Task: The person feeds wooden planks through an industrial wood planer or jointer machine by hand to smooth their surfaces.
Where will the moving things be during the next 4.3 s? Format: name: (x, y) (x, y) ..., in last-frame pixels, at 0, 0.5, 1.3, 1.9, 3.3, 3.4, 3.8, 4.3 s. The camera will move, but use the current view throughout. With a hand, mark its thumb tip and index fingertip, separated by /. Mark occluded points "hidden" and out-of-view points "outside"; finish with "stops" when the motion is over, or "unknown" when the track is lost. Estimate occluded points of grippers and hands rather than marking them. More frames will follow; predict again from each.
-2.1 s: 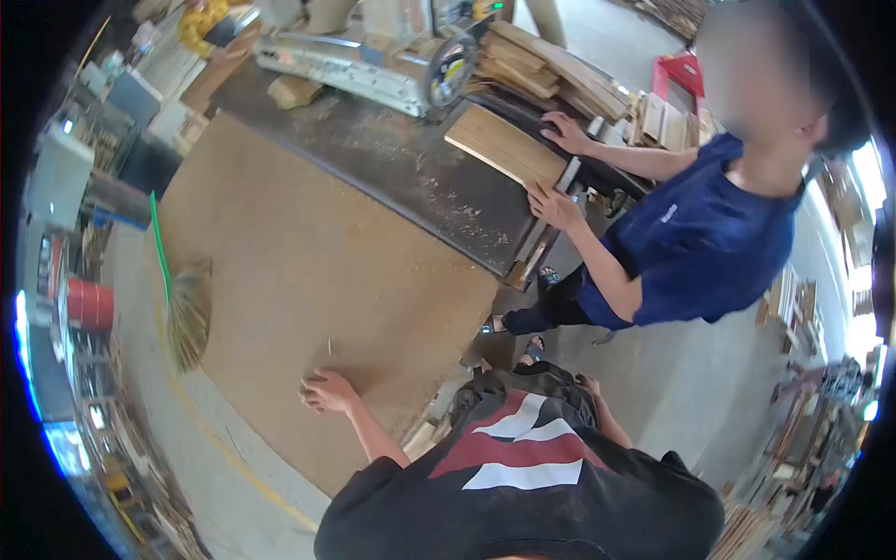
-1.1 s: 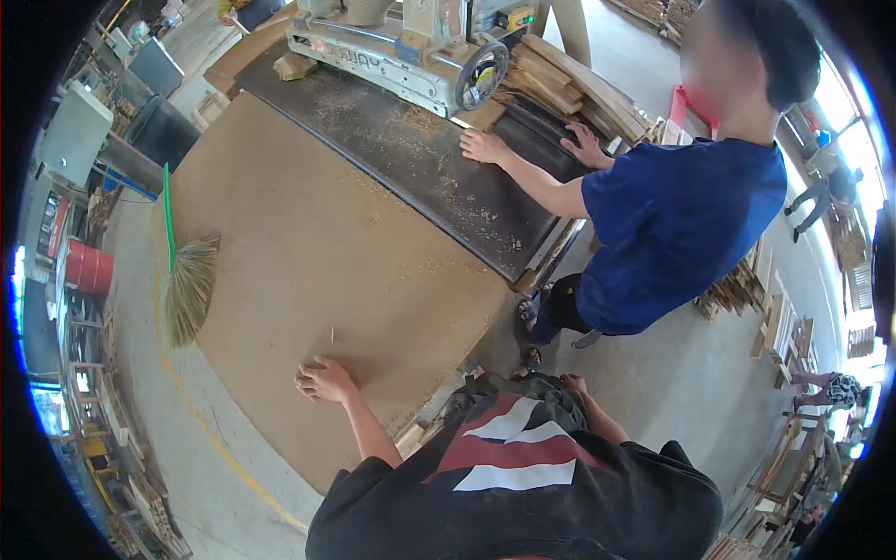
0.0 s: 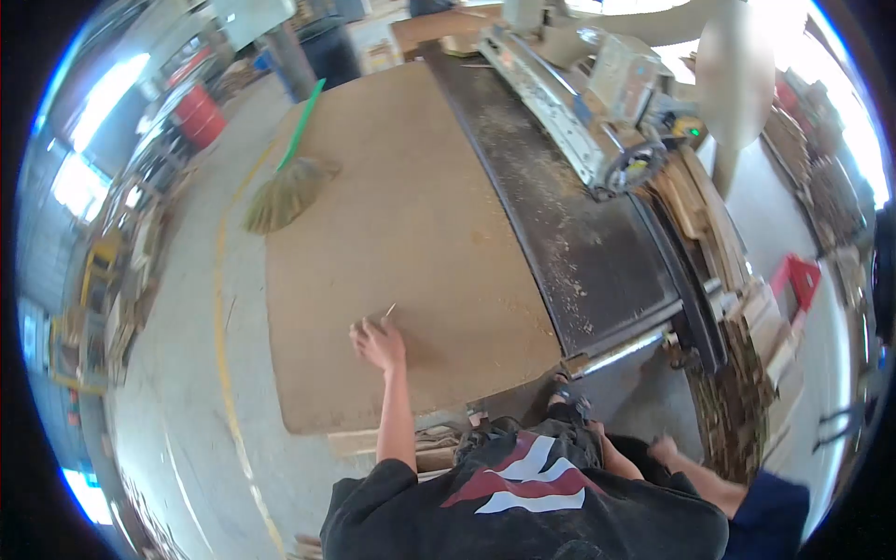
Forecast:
stack of short wooden planks: hidden hidden outside outside (386, 556) (385, 555) (409, 522) (426, 529)
short light tan plank: hidden hidden outside outside (364, 559) (362, 557) (387, 544) (410, 533)
left hand: (382, 321)/(361, 320) (476, 336)/(466, 323) (499, 462)/(495, 462) outside outside outside outside outside
right hand: (643, 426)/(645, 426) (632, 387)/(629, 387) (612, 372)/(610, 375) (410, 482)/(408, 475) (352, 549)/(358, 540) (352, 550)/(359, 547) (369, 526)/(374, 524) (389, 519)/(389, 515)

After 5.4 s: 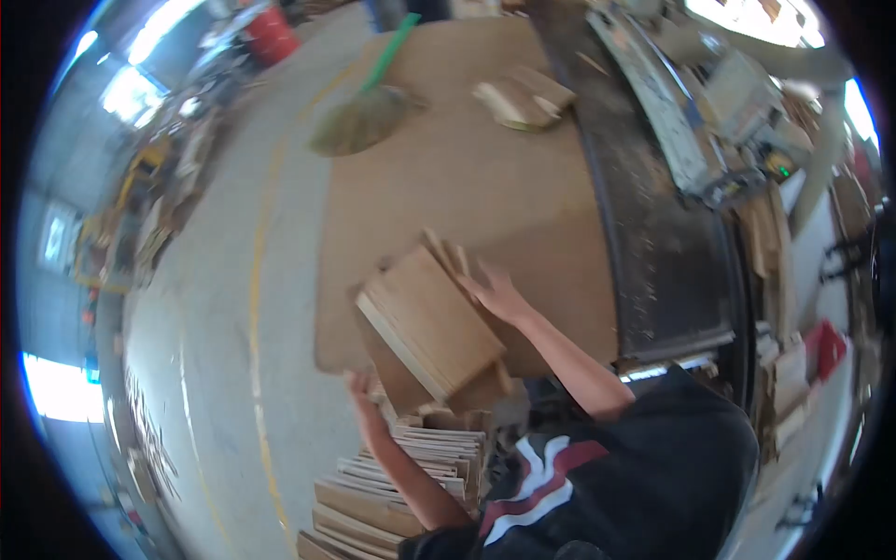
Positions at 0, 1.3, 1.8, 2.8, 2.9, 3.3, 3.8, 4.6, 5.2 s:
stack of short wooden planks: (427, 336) (438, 293) stops
wide brown notched plank with bark edge: (525, 98) (557, 283) (572, 294) (697, 246) (696, 240) (693, 212) (685, 200) (679, 166) (656, 109)
short light tan plank: (428, 319) (389, 262) stops
left hand: (350, 374)/(356, 370) (565, 328)/(527, 302) (585, 357)/(559, 336) (696, 299)/(685, 285) (694, 288)/(682, 275) (691, 250)/(676, 236) (687, 233)/(669, 212) (682, 208)/(661, 193) (563, 185)/(545, 179)
right hand: (463, 283)/(481, 262) (570, 351)/(576, 335) (621, 348)/(622, 327) (726, 284)/(715, 294) (724, 278)/(712, 289) (721, 251)/(709, 267) (699, 277)/(700, 283) (718, 226)/(710, 230) (703, 275)/(705, 269)

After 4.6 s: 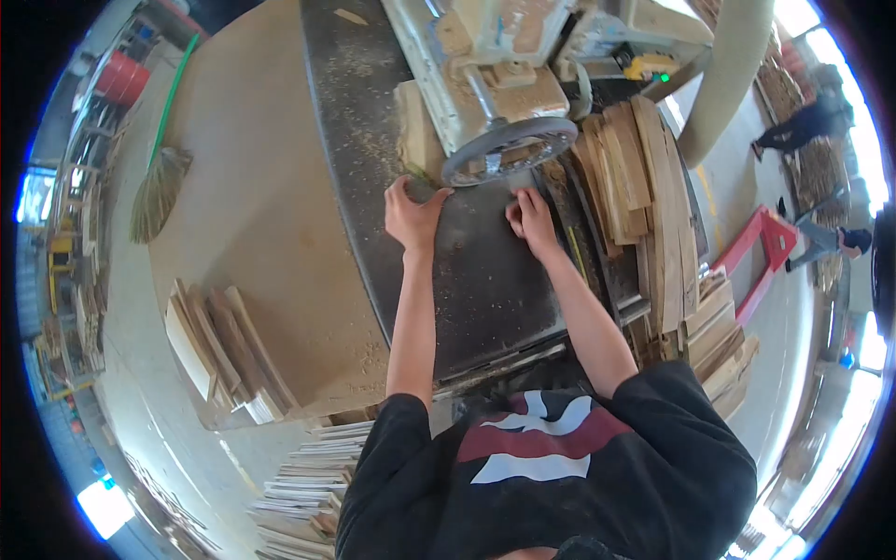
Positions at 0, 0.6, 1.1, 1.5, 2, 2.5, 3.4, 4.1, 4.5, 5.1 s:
wide brown notched plank with bark edge: (423, 133) (320, 96) stops
short light tan plank: (189, 346) (189, 346) (195, 342) (243, 311) (349, 294) (483, 258) (503, 189) hidden hidden hidden
reddish-brown plank with pale edge: (252, 289) (252, 289) (252, 289) (252, 289) (252, 289) (252, 289) (252, 289) (252, 289) (256, 289) (326, 324)
left hand: (444, 188)/(404, 181) (239, 260)/(226, 258) (192, 357)/(199, 368) (247, 324)/(219, 335) (385, 354)/(338, 318) (479, 330)/(476, 307) (490, 226)/(477, 207) (487, 239)/(473, 255) (252, 308)/(216, 317) (293, 385)/(310, 340)
right hand: (520, 191)/(509, 199) (497, 270)/(505, 258) (472, 285)/(480, 262) (475, 283)/(485, 261) (513, 269)/(521, 255) (530, 311)/(528, 325) (501, 287)/(505, 287) (501, 285)/(503, 290) (503, 285)/(497, 278) (490, 298)/(483, 300)

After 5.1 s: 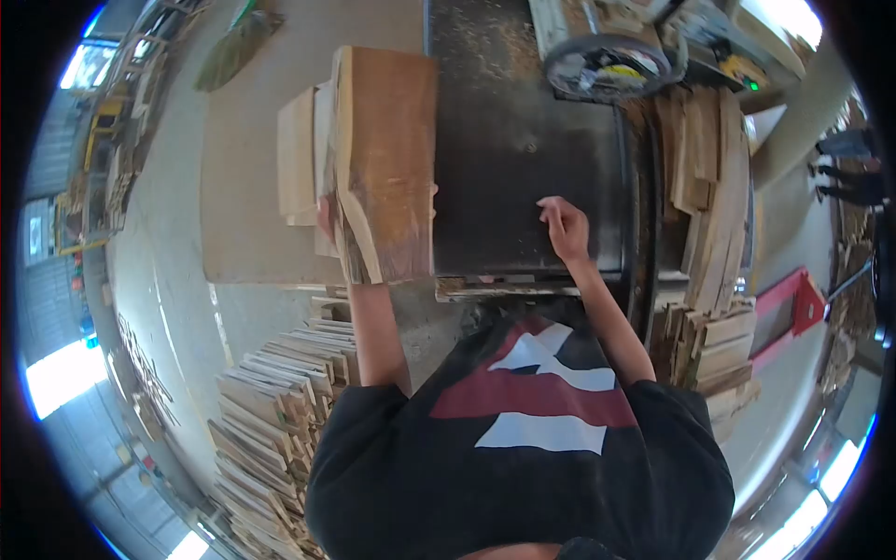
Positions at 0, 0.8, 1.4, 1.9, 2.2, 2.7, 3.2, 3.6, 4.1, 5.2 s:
wide brown notched plank with bark edge: outside outside outside outside outside (478, 30) (509, 125) (498, 180) (496, 168) (612, 180)
reddish-brown plank with pale edge: (385, 162) (563, 189) (586, 143) (587, 129) (585, 125) (586, 121) (586, 115) (584, 110) hidden hidden
left hand: (333, 194)/(366, 165) (561, 220)/(527, 180) (587, 152)/(552, 117) (473, 32)/(454, 29) outside/(390, 0) (468, 55)/(418, 32) (489, 165)/(437, 130) (462, 216)/(413, 211) (403, 182)/(374, 178) (546, 251)/(525, 206)
right hand: (549, 200)/(539, 204) (590, 263)/(581, 285) (613, 197)/(597, 217) (608, 127)/(593, 145) (609, 126)/(585, 141) (600, 133)/(595, 133) (587, 135)/(603, 130) (611, 115)/(596, 125) (531, 198)/(547, 181) (599, 243)/(579, 261)

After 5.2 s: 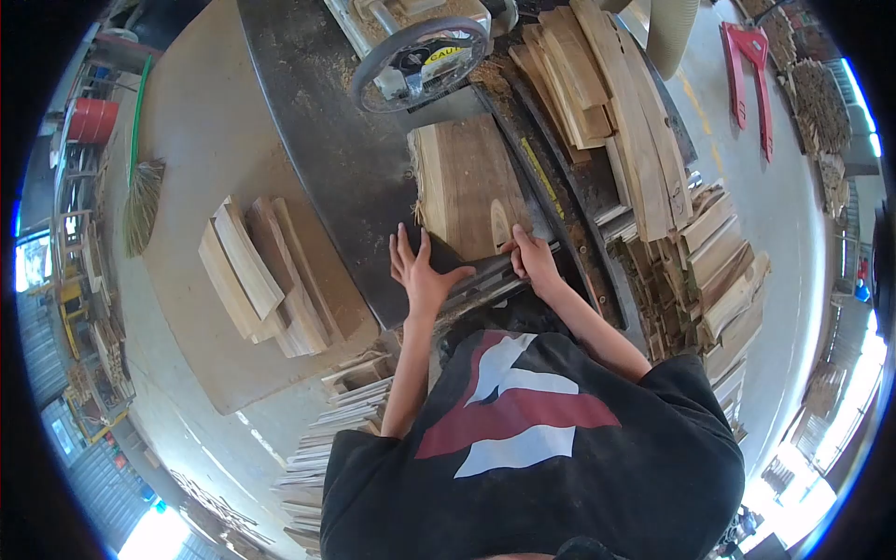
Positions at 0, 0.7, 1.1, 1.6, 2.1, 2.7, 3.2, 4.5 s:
wide brown notched plank with bark edge: (468, 185) (427, 101) (375, 92) outside stops
short light tan plank: hidden (242, 24) (242, 24) (242, 24) (242, 25) (355, 138) (457, 149) (489, 174)
left hand: (467, 265)/(426, 234) (440, 165)/(399, 146) (413, 124)/(376, 107) (296, 81)/(257, 72) (278, 28)/(246, 33) (399, 197)/(352, 158) (492, 218)/(470, 186) (502, 248)/(491, 227)
right hand: (517, 228)/(506, 255) (511, 215)/(511, 238) (505, 213)/(505, 237) (503, 212)/(503, 234) (507, 213)/(503, 236) (504, 215)/(502, 235) (524, 216)/(510, 237) (516, 241)/(518, 284)

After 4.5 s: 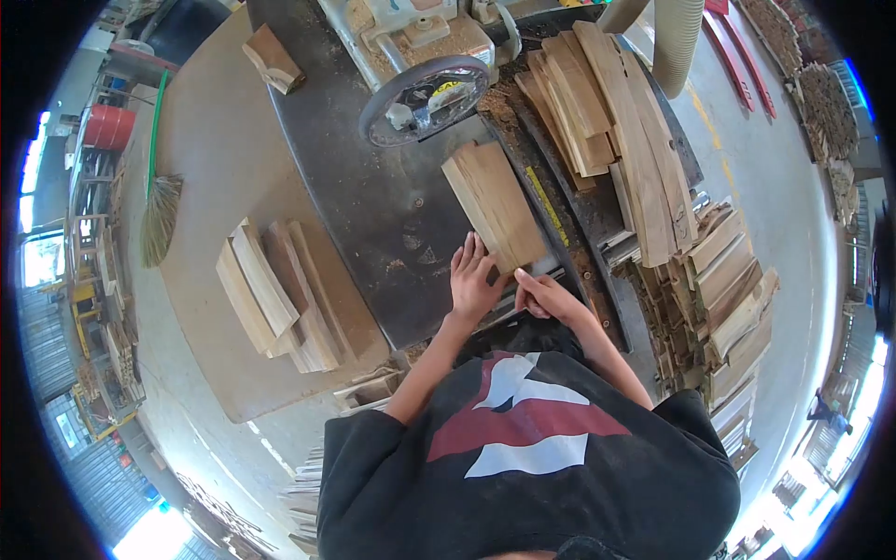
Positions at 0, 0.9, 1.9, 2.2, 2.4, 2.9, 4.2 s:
reddish-brown plank with pale edge: (273, 59) (273, 59) (275, 68) (339, 146) (408, 214) (486, 190) (460, 128)
left hand: (507, 275)/(497, 255) (446, 144)/(434, 152) (304, 92)/(285, 86) (390, 208)/(360, 186) (462, 292)/(438, 259) (524, 269)/(521, 245) (464, 135)/(457, 147)
right hand: (519, 270)/(522, 310) (504, 251)/(506, 277) (504, 245)/(508, 283) (503, 244)/(507, 281) (508, 243)/(507, 276) (531, 258)/(524, 296) (499, 219)/(496, 250)

